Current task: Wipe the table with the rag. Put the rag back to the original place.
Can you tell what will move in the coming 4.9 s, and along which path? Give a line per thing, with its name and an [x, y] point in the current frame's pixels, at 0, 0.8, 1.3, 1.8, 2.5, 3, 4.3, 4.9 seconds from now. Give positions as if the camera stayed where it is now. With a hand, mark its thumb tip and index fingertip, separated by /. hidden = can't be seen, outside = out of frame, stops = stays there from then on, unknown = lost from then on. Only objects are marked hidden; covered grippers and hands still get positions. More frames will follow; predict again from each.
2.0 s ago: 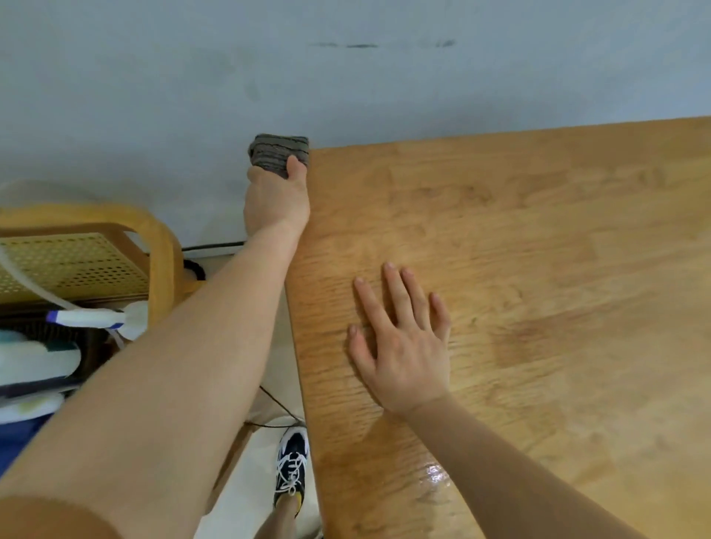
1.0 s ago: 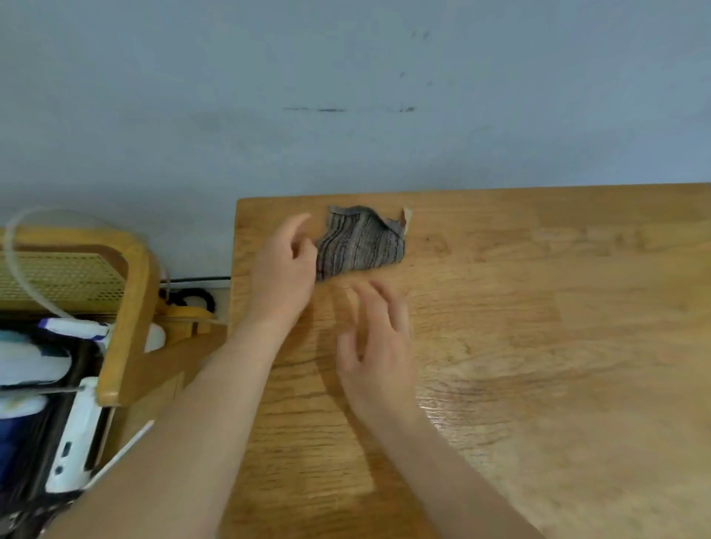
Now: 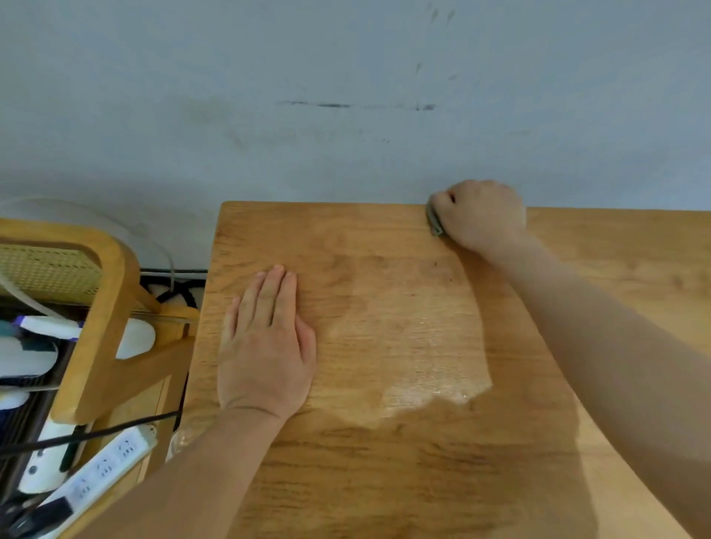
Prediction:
striped gray rag: [440, 214] [395, 206] [530, 224] [536, 212] [707, 220] outside outside hidden
left hand: [298, 315]/[284, 275] [303, 324]/[292, 279] [495, 334]/[468, 282] [596, 338]/[562, 289] [585, 337]/[557, 288] [589, 340]/[557, 289] outside unknown
right hand: [447, 192]/[461, 212] [373, 200]/[384, 216] [539, 205]/[544, 219] [522, 201]/[516, 218] outside outside outside unknown

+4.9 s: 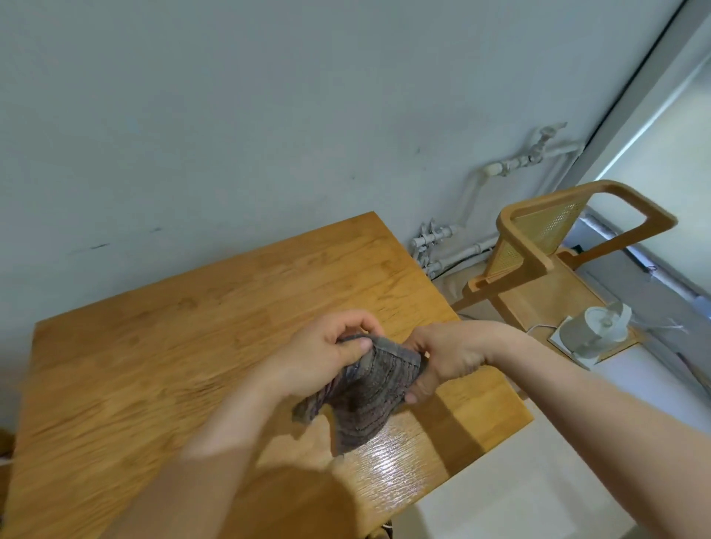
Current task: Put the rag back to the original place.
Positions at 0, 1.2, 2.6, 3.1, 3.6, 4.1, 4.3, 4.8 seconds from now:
striped gray rag: [367, 389] [389, 401] [388, 396] [409, 396] [502, 331] [639, 244] [647, 245] [578, 166]
left hand: [376, 341]/[386, 345] [337, 469]/[345, 464] [331, 384]/[330, 378] [344, 407]/[334, 401] [426, 359]/[400, 351] [555, 226]/[558, 229] [573, 231]/[564, 231] [537, 173]/[532, 171]
right hand: [405, 403]/[401, 392] [481, 466]/[456, 457] [437, 365]/[435, 360] [482, 374]/[478, 371] [580, 269]/[585, 268] outside outside [623, 140]/[615, 136]

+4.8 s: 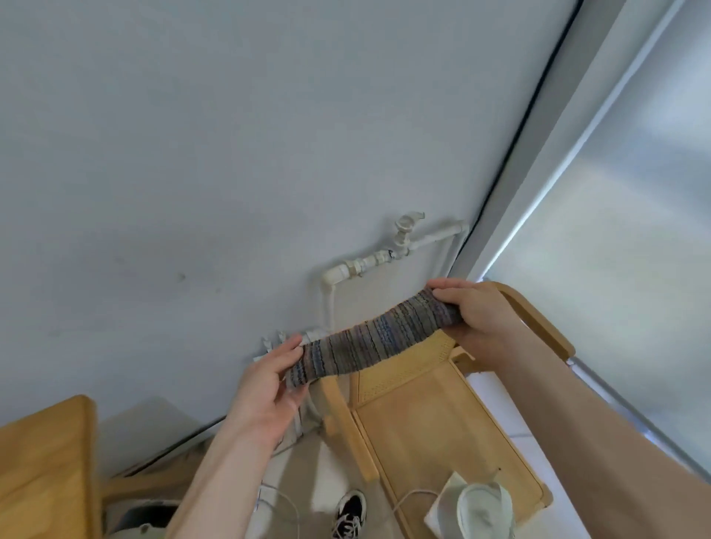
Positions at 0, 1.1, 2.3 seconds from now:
striped gray rag: [371, 339] [352, 263] [350, 259]
left hand: [303, 354]/[306, 340] [321, 279]/[314, 263] [339, 279]/[335, 268]
right hand: [436, 296]/[426, 288] [388, 257]/[383, 239] [353, 280]/[355, 254]

